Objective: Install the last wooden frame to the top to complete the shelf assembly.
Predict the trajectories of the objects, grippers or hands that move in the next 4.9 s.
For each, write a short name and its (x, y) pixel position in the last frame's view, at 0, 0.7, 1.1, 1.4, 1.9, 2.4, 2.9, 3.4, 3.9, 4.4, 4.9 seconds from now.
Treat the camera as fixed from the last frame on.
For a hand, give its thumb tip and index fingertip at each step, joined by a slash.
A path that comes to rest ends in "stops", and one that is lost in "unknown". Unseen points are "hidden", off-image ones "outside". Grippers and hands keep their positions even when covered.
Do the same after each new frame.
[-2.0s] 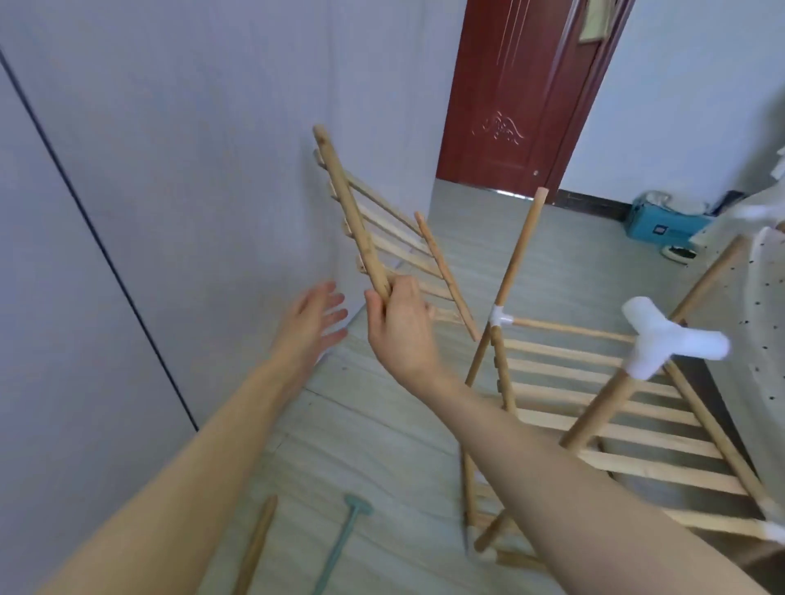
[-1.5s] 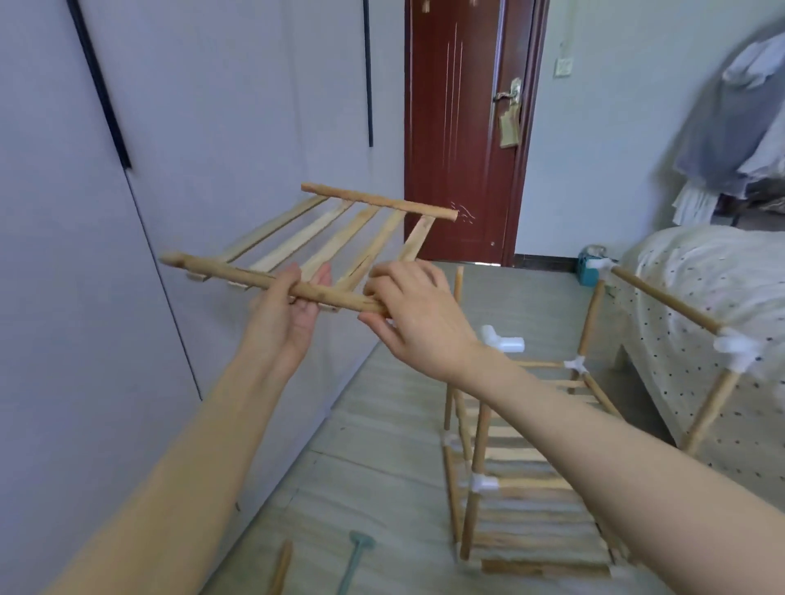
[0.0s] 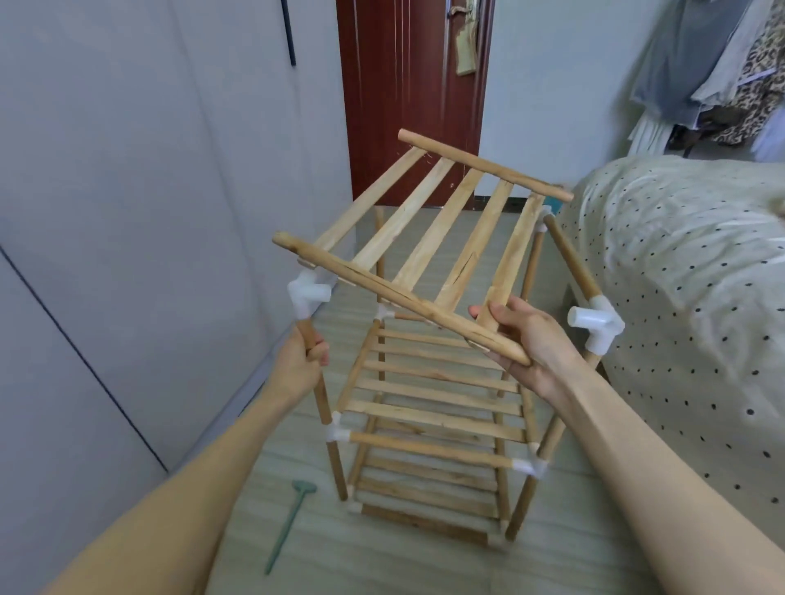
slatted wooden panel: (438, 231) (370, 254) (393, 232) (403, 213) (398, 220) (405, 229) (401, 236) (410, 241) (395, 252) stops
wooden shelf rack with white joints: (438, 395) (404, 409) (404, 409) (404, 409) (409, 409) (412, 406) stops
left hand: (314, 348)/(320, 344) (266, 310)/(283, 283) (420, 245)/(414, 249) (436, 236)/(441, 244) (438, 234)/(444, 243) (442, 247)/(451, 250) (429, 260)/(439, 259) (436, 272)/(450, 266) (424, 288)/(445, 274) (423, 288)/(445, 276) (438, 263)/(432, 262)
right hand: (485, 304)/(473, 292) (422, 327)/(412, 311) (427, 322)/(412, 308) (452, 303)/(447, 286) (553, 297)/(555, 303) (548, 305)/(523, 319) (551, 305)/(527, 319) (546, 305)/(519, 318) (538, 305)/(515, 318) (541, 302)/(516, 319) (530, 287)/(515, 312)

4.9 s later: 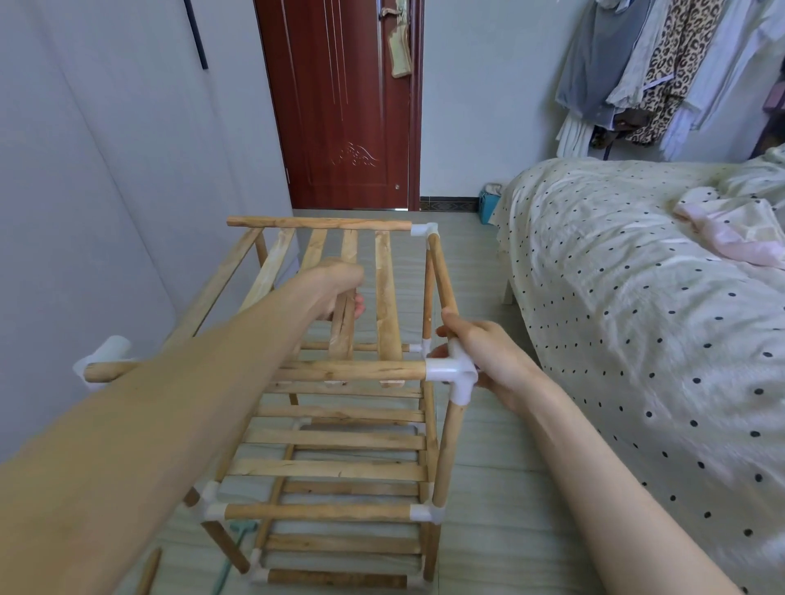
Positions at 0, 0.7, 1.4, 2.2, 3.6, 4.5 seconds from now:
slatted wooden panel: (304, 280) (301, 307) (317, 319) (317, 311) (315, 303) (317, 303)
wooden shelf rack with white joints: (337, 436) (338, 405) (361, 360) (362, 360) (358, 351) (357, 355)
left hand: (353, 285)/(350, 283) (350, 257)/(337, 283) (409, 248)/(417, 231) (406, 240)/(413, 235) (386, 234)/(373, 247) (393, 231)/(381, 241)
right hand: (439, 310)/(429, 334) (409, 258)/(387, 267) (420, 247)/(419, 269) (426, 246)/(420, 224) (429, 209)/(411, 240) (423, 209)/(410, 225)

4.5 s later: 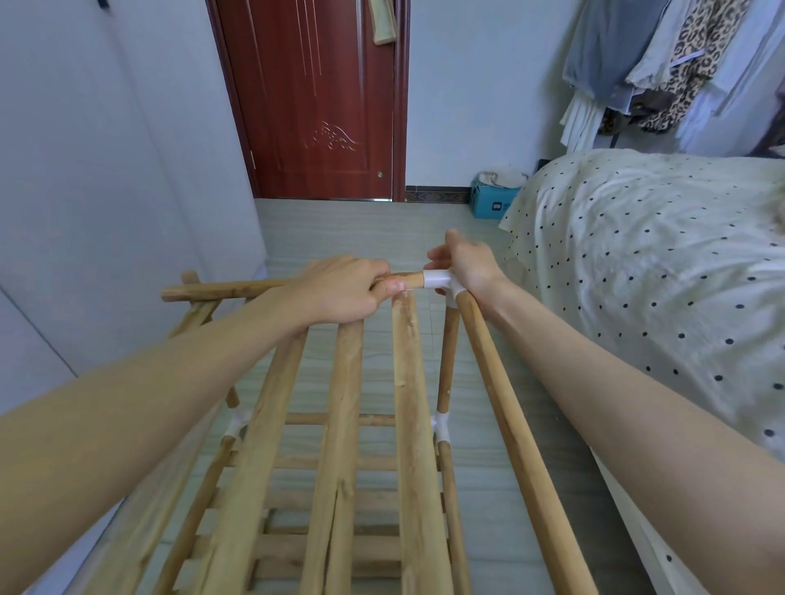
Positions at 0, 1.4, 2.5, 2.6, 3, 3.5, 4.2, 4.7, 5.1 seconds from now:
slatted wooden panel: (280, 405) outside outside outside outside outside outside outside outside
wooden shelf rack with white joints: (350, 497) outside (343, 576) (339, 580) (344, 577) (341, 566) (342, 557) (346, 544) (349, 540)
left hand: (403, 276)/(382, 290) outside outside outside outside outside outside unknown
right hand: (446, 237)/(424, 260) (553, 558)/outside (528, 557)/(516, 502) outside outside outside outside outside outside

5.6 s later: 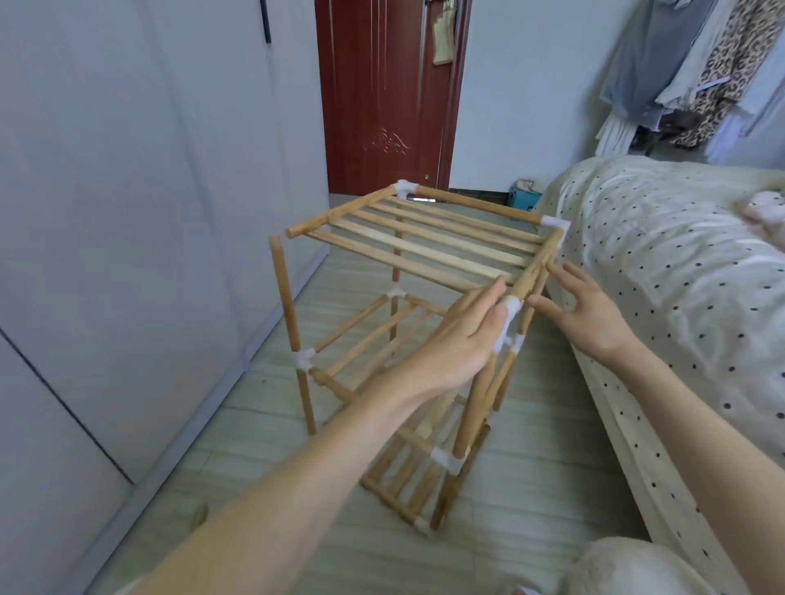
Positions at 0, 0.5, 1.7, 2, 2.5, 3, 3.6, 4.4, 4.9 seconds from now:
slatted wooden panel: (429, 237) (435, 234) (451, 231) (454, 230) (462, 229) stops
wooden shelf rack with white joints: (411, 362) (427, 357) (432, 351) (434, 350) (442, 350) stops
wooden rod: (199, 518) hidden hidden hidden hidden (175, 591) (217, 576) (226, 544) (236, 434)
white plastic corner connector: hidden hidden hidden hidden hidden outside outside outside (151, 440)
left hand: (502, 302)/(505, 278) (404, 300)/(421, 273) (345, 292)/(352, 293) (342, 291)/(348, 295) (276, 442)/(282, 427) outside outside/(224, 588) outside (184, 441)/(185, 415)
right hand: (527, 297)/(539, 265) (540, 298)/(554, 274) (582, 313)/(580, 322) (577, 327)/(573, 329) (368, 458)/(372, 453) (307, 565)/(305, 538) (245, 548)/(255, 554) (224, 555)/(237, 560) (258, 416)/(273, 421)

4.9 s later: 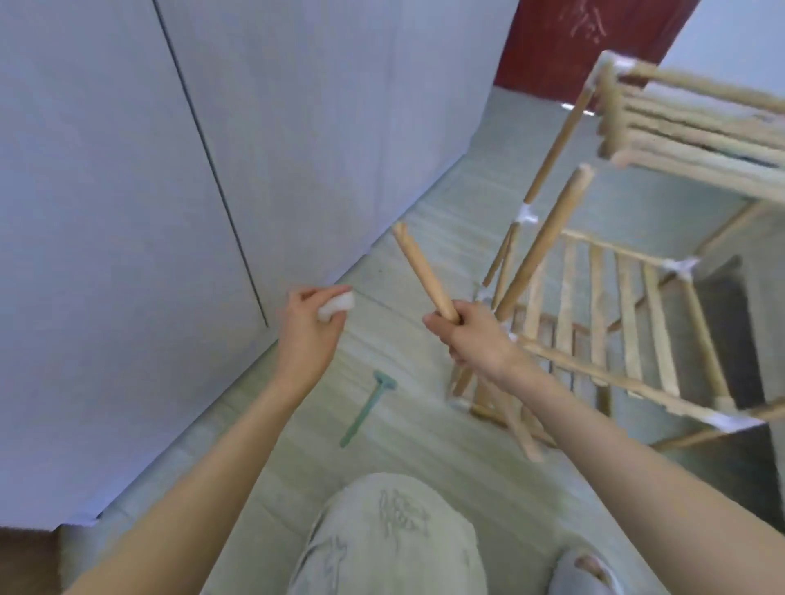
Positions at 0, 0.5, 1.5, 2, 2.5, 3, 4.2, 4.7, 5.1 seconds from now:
wooden rod: (470, 343) (687, 255) (669, 215) (637, 214) (626, 201) (632, 205) outside outside outside
white plastic corner connector: (334, 304) (702, 168) (653, 120) (679, 119) (667, 133) (650, 146) (605, 146) (592, 144) (590, 141)
left hand: (343, 312)/(347, 286) (620, 196)/(669, 154) (599, 152)/(608, 115) (612, 156)/(644, 119) (601, 163)/(628, 133) (589, 175)/(615, 144) (563, 169)/(590, 140) (557, 164)/(579, 130) (556, 161)/(571, 104)
right hand: (423, 314)/(442, 326) (651, 187)/(616, 221) (644, 169)/(626, 164) (623, 148)/(608, 162) (611, 134)/(613, 148) (615, 135)/(612, 152) (712, 197)/(740, 225) (702, 191)/(757, 211) (682, 171)/(703, 181)

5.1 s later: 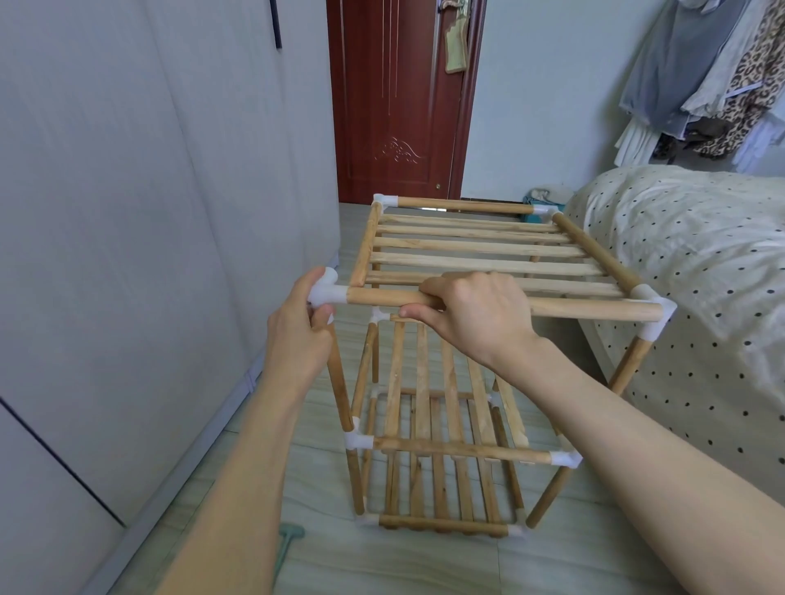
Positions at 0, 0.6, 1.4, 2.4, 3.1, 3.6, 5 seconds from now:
wooden shelf rack with white joints: (451, 378) (451, 378) (469, 381) (455, 381) stops
wooden rod: (503, 304) (494, 312) (462, 304) (469, 305) (503, 309) stops
white plastic corner connector: (325, 292) (356, 293) (356, 293) (356, 293) (343, 288) (346, 294) (370, 296)
left hand: (324, 302)/(321, 259) (341, 315)/(349, 263) (623, 305)/(605, 287) (551, 309)/(556, 282) (335, 274)/(336, 270) (340, 278)/(345, 274) (374, 272)/(373, 263)
right hand: (395, 298)/(425, 294) (533, 260)/(518, 263) (655, 292)/(633, 276) (634, 282)/(633, 261) (359, 277)/(340, 259) (358, 272)/(343, 252) (503, 233)/(499, 244)

